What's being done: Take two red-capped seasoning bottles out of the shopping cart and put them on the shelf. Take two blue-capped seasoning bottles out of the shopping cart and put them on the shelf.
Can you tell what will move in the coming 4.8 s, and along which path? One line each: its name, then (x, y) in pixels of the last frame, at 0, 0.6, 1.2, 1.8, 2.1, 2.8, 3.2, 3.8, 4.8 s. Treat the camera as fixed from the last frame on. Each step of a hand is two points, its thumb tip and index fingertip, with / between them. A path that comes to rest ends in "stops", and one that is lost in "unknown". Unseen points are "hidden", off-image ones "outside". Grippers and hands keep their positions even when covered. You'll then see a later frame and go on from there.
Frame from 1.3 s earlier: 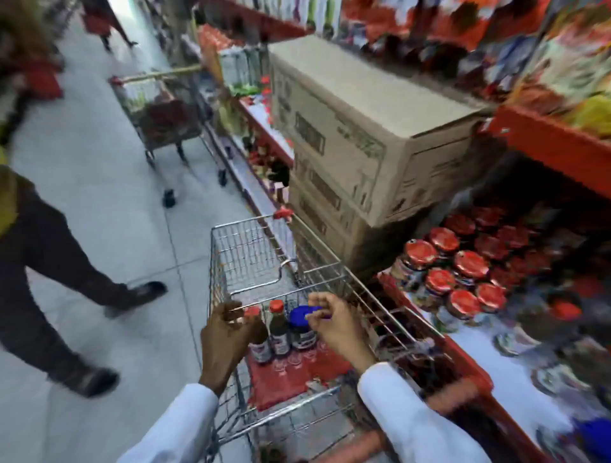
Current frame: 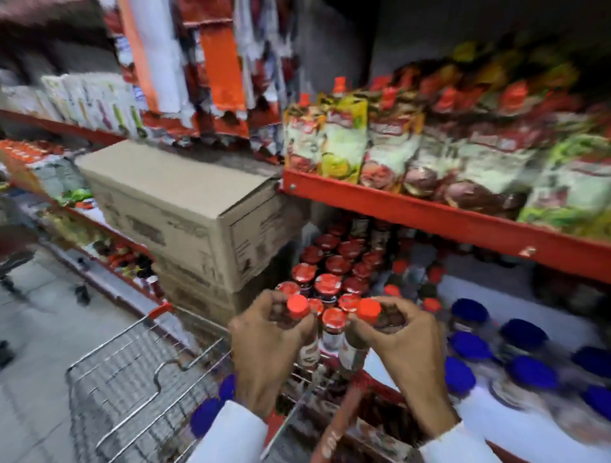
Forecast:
red-capped sauce bottle: (305, 332) (387, 334) stops
red-capped sauce bottle: (358, 336) (424, 344) (420, 351) stops
blue-capped jar with dark label: (206, 423) (206, 423) (206, 423) (206, 423) (206, 423) (213, 420) (239, 378) (513, 394) (550, 419)
blue-capped jar with orange label: (228, 391) (228, 391) (228, 391) (228, 391) (228, 391) (242, 393) (303, 353) outside (605, 444)
left hand: (316, 318)/(298, 307) (400, 318)/(387, 318) (406, 323)/(384, 305) (227, 402)/(211, 392) (220, 426)/(185, 427) (224, 438)/(207, 418) (256, 400)/(237, 369) (554, 431)/(521, 383) (563, 430)/(536, 384)
right hand: (350, 322)/(364, 309) (428, 330)/(439, 327) (420, 345)/(430, 324) (300, 377)/(291, 346) (247, 396)/(248, 368) (242, 409)/(240, 381) (299, 376)/(301, 339) outside (610, 451)/outside

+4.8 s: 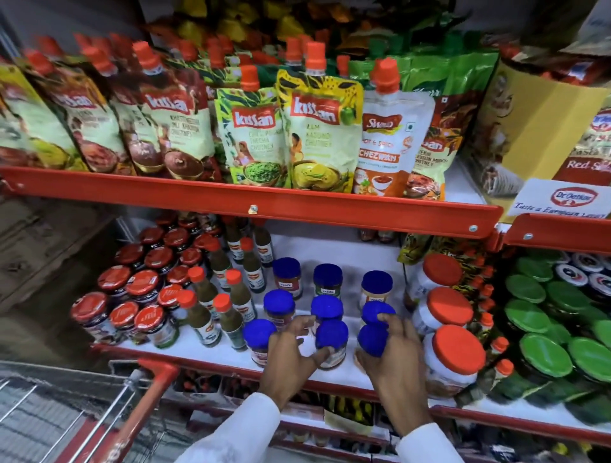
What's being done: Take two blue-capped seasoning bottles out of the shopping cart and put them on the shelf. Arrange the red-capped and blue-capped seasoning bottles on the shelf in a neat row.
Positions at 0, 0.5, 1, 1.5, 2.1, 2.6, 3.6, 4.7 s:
blue-capped jar with dark label: (331, 343) (325, 344) (325, 344) (325, 344) (325, 344) (325, 344) (323, 348) (316, 345)
left hand: (331, 351)/(316, 319) (177, 315)/(174, 308) (196, 311)/(187, 304) (196, 318)/(191, 297) (196, 317)/(192, 307) (221, 326)/(219, 310) (301, 352)/(313, 330) (365, 350)/(370, 328)
right hand: (360, 354)/(377, 318) (234, 324)/(241, 293) (209, 310)/(220, 305) (207, 321)/(221, 300) (208, 323)/(217, 308) (319, 355)/(329, 331) (333, 356)/(329, 332) (389, 364)/(386, 334)

